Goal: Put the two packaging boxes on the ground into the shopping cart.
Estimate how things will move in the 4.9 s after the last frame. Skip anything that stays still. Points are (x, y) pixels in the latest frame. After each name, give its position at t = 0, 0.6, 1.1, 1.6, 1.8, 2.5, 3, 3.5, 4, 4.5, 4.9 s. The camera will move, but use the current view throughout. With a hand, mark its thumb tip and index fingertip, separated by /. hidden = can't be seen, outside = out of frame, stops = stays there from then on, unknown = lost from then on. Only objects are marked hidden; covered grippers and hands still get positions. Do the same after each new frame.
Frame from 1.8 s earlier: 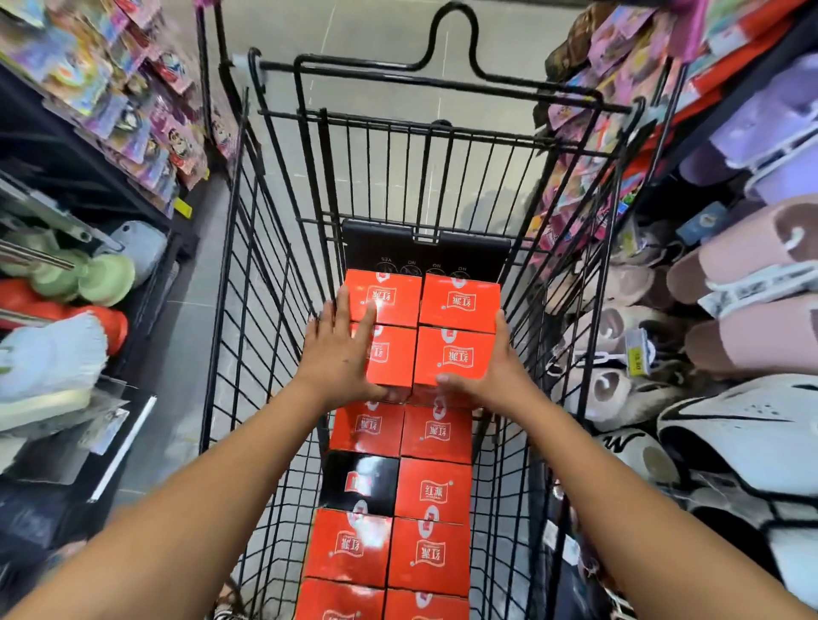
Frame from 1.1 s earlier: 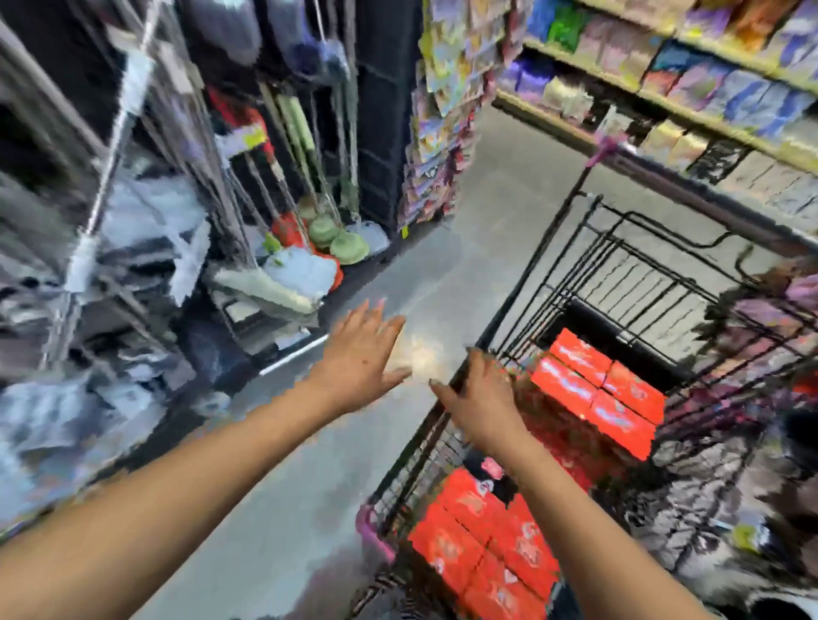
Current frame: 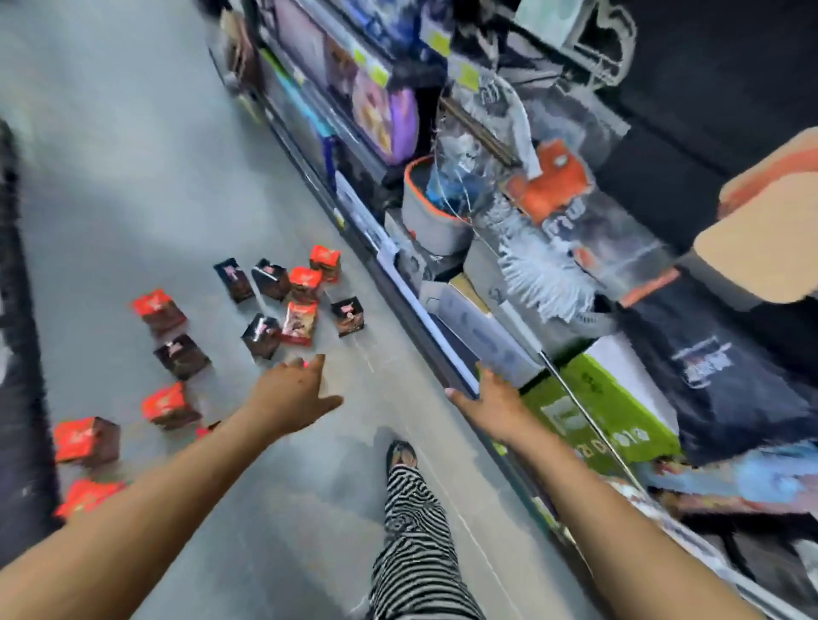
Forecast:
red packaging box: hidden (296, 335) (305, 375) (298, 371) (295, 371) (300, 362) (304, 349) (312, 297) (359, 201) (446, 284) (594, 576)
black packaging box: (348, 316) (348, 316) (343, 317) (335, 337) (335, 340) (338, 340) (337, 335) (369, 296) (416, 242) (511, 454) outside
left hand: (344, 400)/(320, 358) (281, 317)/(261, 304) (318, 387)/(292, 362) (300, 388)/(294, 357) (300, 387)/(280, 358) (311, 370)/(293, 342) (314, 354)/(297, 330) (325, 298)/(301, 281) (368, 208)/(354, 177) (439, 302)/(504, 242) outside
right hand: (444, 389)/(480, 363) (364, 289)/(379, 273) (346, 322)/(349, 299) (337, 347)/(338, 318) (339, 354)/(345, 320) (342, 354)/(351, 323) (336, 338)/(342, 326) (365, 290)/(374, 286) (410, 224)/(446, 199) (516, 431)/(600, 453) outside

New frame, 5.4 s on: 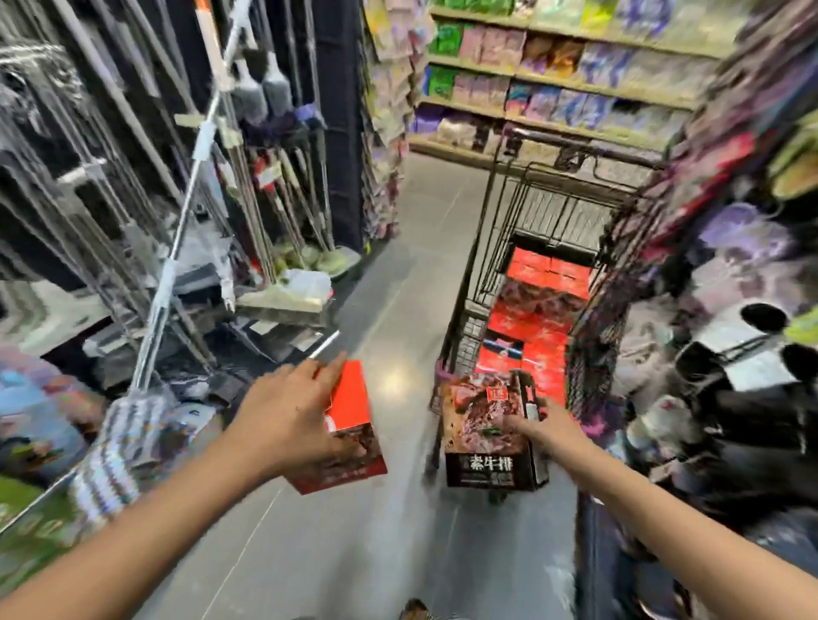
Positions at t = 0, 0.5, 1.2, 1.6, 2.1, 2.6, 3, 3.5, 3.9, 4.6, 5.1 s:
red packaging box: (348, 428) (446, 303) (525, 276) (532, 301) (528, 297) (527, 299) (528, 297) (521, 288) (521, 288) hidden hidden
black packaging box: (493, 430) (543, 366) (562, 327) (571, 317) (561, 314) (563, 309) (563, 303) (562, 300) (562, 300) hidden hidden
left hand: (370, 447)/(349, 345) (458, 318)/(465, 259) (525, 291)/(525, 260) (530, 316)/(529, 286) (522, 311)/(527, 273) (518, 312)/(523, 277) (521, 309)/(523, 274) (489, 284)/(481, 257) (323, 370)/(288, 347) outside unknown
right hand: (492, 426)/(510, 407) (545, 351)/(561, 371) (558, 319)/(586, 324) (570, 319)/(590, 315) (561, 322)/(584, 307) (561, 309)/(583, 296) (560, 302)/(582, 290) (516, 271)/(522, 263) (356, 326)/(350, 310) outside outside

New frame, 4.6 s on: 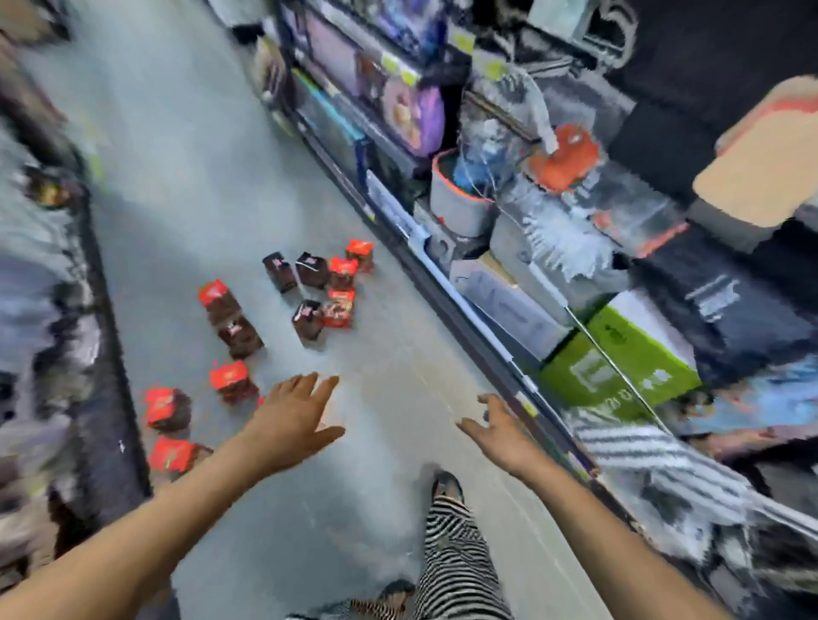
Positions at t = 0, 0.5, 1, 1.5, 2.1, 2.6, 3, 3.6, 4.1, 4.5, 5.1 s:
black packaging box: (308, 320) (308, 320) (308, 320) (308, 320) (312, 313) (307, 315) (310, 318) (312, 315) (312, 312) (315, 319) (320, 249)
red packaging box: (339, 308) (339, 308) (339, 308) (339, 308) (337, 313) (339, 302) (337, 301) (338, 296) (333, 294) (344, 301) (361, 237)
left hand: (343, 432)/(328, 383) (326, 329)/(303, 317) (295, 308)/(279, 292) (315, 314)/(298, 302) (319, 324)/(310, 305) (314, 323)/(304, 310) (317, 317)/(305, 306) (318, 313)/(307, 300) (319, 314)/(308, 301) (319, 316)/(308, 304) (328, 235)/(319, 228)
right hand: (456, 419)/(475, 399) (421, 302)/(429, 296) (364, 261)/(374, 260) (346, 307)/(350, 289) (334, 324)/(332, 296) (337, 294)/(339, 302) (340, 302)/(352, 287) (339, 310)/(353, 284) (334, 309)/(343, 285) (340, 304)/(352, 286) (359, 234)/(367, 212)

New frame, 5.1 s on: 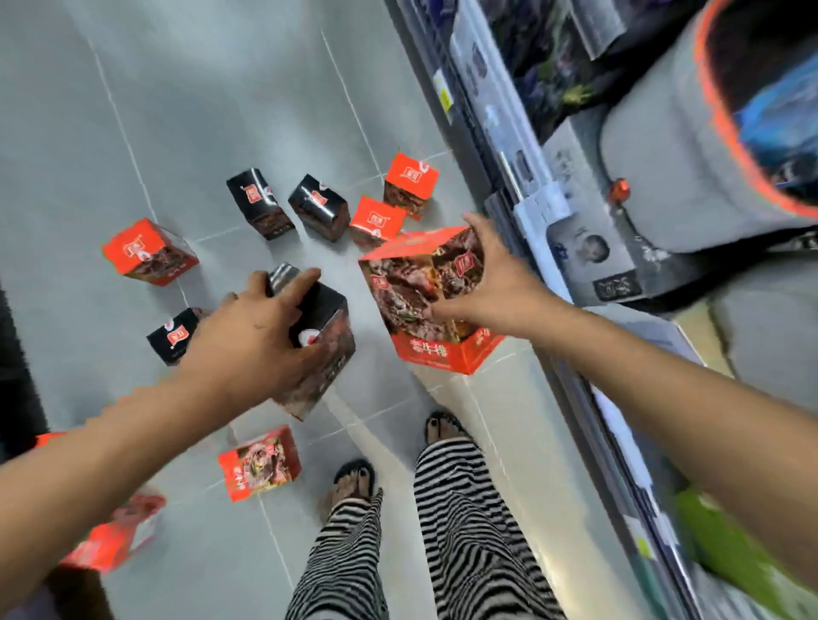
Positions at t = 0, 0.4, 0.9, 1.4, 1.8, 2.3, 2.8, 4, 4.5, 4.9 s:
right hand: (428, 307)/(460, 212) outside unknown

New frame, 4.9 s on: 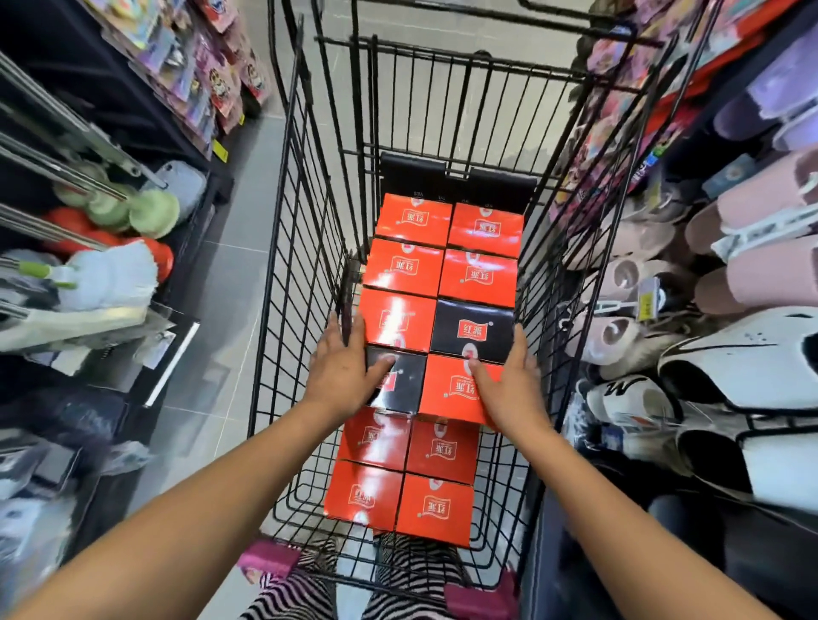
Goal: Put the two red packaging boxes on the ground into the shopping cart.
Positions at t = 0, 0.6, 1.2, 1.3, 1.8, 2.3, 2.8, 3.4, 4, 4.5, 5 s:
black packaging box: (395, 381) (375, 400) stops
red packaging box: (459, 390) (457, 415) stops
left hand: (391, 352)/(354, 305) outside outside outside outside outside outside outside outside outside outside
right hand: (471, 356)/(516, 326) outside/(108, 511) outside outside outside outside outside outside outside outside outside

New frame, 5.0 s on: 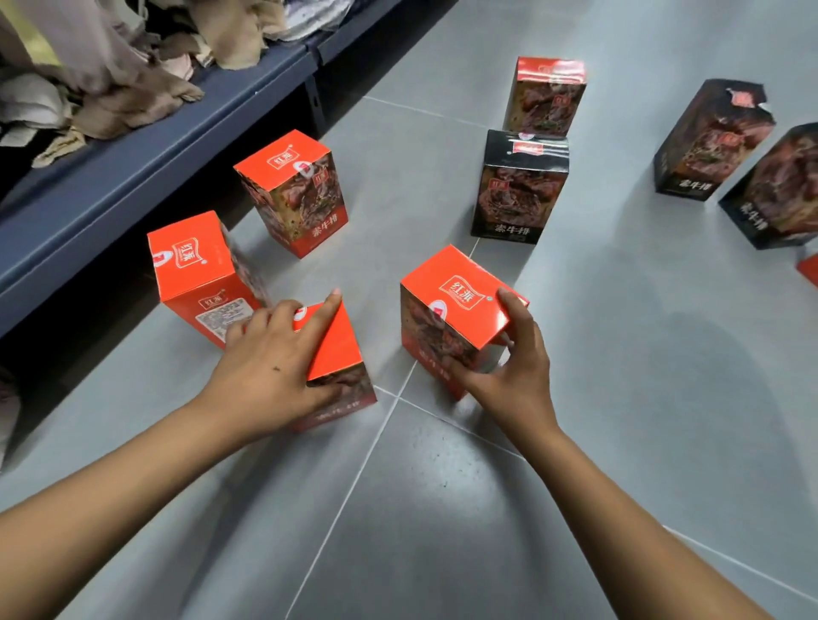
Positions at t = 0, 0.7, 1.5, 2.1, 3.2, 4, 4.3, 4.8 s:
red packaging box: (330, 362) (447, 341) hidden hidden hidden hidden hidden hidden
red packaging box: (458, 320) (587, 359) hidden hidden hidden hidden hidden hidden
left hand: (348, 383)/(331, 288) (471, 363)/(443, 272) unknown
right hand: (442, 364)/(493, 290) (589, 355)/(661, 344) unknown

